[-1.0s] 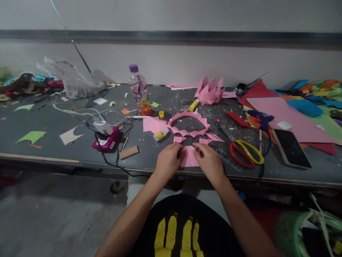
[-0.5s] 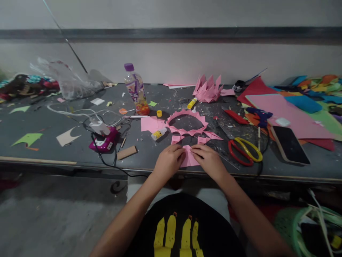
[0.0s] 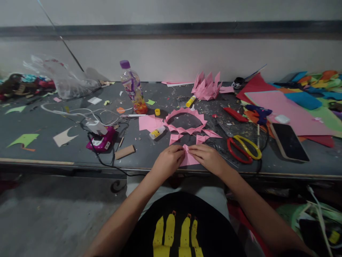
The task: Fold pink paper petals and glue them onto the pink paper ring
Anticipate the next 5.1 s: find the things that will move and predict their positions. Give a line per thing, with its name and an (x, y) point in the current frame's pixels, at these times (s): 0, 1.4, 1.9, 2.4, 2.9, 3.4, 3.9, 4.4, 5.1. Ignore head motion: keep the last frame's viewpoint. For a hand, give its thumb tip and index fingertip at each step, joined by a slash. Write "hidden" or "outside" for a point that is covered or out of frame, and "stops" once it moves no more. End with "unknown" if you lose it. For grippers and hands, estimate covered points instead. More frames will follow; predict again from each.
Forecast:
left hand: (183, 155)/(186, 154) (185, 157)/(188, 155) (188, 167)/(188, 155) (192, 185)/(186, 155) (185, 167)/(185, 158) (183, 160)/(185, 157) (176, 153)/(180, 150) (179, 155)/(181, 151) (182, 156)/(183, 146)
right hand: (192, 154)/(184, 154) (192, 156)/(186, 157) (198, 158)/(194, 159) (188, 151)/(183, 145) (188, 165)/(186, 163) (191, 166)/(190, 165) (190, 148)/(186, 148) (190, 148)/(187, 151) (191, 154)/(186, 154)

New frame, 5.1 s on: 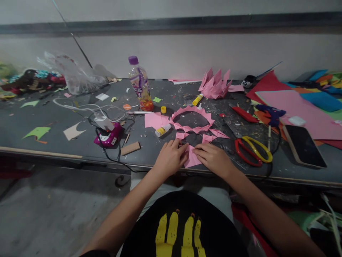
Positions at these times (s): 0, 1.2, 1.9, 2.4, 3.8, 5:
left hand: (187, 155)/(189, 145) (189, 156)/(192, 148) (184, 151)/(184, 147) (185, 148)/(185, 149) (186, 156)/(188, 154) (186, 161)/(190, 159)
right hand: (197, 153)/(191, 153) (195, 153)/(191, 154) (193, 148)/(188, 146) (193, 147)/(189, 146) (194, 148)/(188, 144) (199, 162)/(195, 165)

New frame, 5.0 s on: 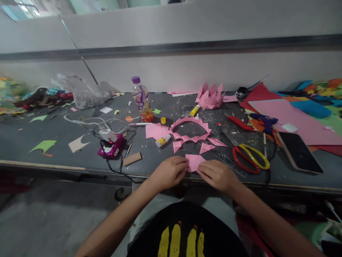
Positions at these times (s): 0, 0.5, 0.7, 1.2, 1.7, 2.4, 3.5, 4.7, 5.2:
pink paper square: (194, 163) (188, 154) (187, 155) (186, 154) (186, 155) (186, 155) (187, 154) (191, 155) (192, 156)
left hand: (186, 170)/(190, 169) (186, 171)/(186, 164) (186, 178)/(187, 165) (188, 181)/(188, 166) (189, 181)/(189, 167) (189, 182)/(189, 166) (192, 187)/(191, 166) (192, 168)/(193, 168) (187, 165)/(191, 162)
right hand: (199, 171)/(196, 174) (192, 160)/(192, 162) (191, 156)/(191, 159) (189, 156)/(190, 158) (188, 155)/(191, 158) (189, 155)/(191, 158) (192, 159)/(193, 155) (191, 152)/(188, 148) (192, 150)/(190, 151)

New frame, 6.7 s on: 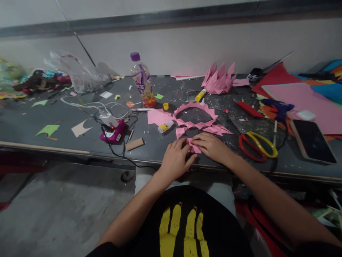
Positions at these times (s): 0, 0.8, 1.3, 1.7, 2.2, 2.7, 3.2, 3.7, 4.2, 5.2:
left hand: (195, 155)/(191, 148) (190, 150)/(193, 144) (190, 150)/(196, 143) (191, 151)/(195, 143) (190, 148)/(194, 143) (188, 149)/(193, 144) (190, 150)/(193, 145) (190, 150)/(193, 144) (186, 142)/(189, 141) (193, 136)/(192, 139)
right hand: (196, 144)/(189, 146) (201, 145)/(194, 142) (200, 144)/(195, 140) (200, 144)/(198, 142) (200, 144)/(196, 141) (200, 145)/(196, 142) (199, 146)/(195, 141) (198, 147)/(195, 141) (196, 144)/(195, 141) (196, 144)/(194, 138)

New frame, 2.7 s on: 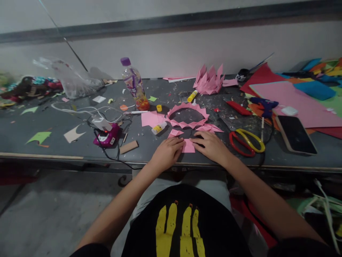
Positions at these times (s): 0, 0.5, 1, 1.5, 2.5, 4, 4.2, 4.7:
left hand: (182, 149)/(186, 144) (184, 150)/(186, 144) (184, 149)/(186, 144) (180, 142)/(182, 141) (185, 136)/(185, 139) (189, 140)/(191, 141) (187, 138)/(189, 139) (185, 139)/(187, 134)
right hand: (194, 144)/(189, 142) (192, 145)/(189, 141) (191, 147)/(188, 141) (190, 144)/(188, 141) (189, 143)/(186, 138) (192, 140)/(191, 141) (193, 137)/(192, 140) (191, 141)/(191, 134)

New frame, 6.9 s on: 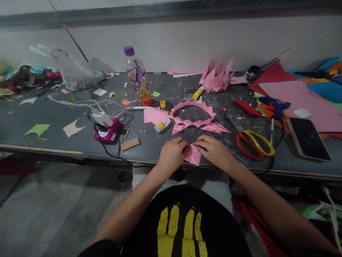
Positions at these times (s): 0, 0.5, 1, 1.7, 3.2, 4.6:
right hand: (198, 145)/(191, 147) (197, 147)/(192, 149) (196, 148)/(194, 151) (197, 148)/(193, 151) (199, 149)/(195, 152) (201, 147)/(204, 155)

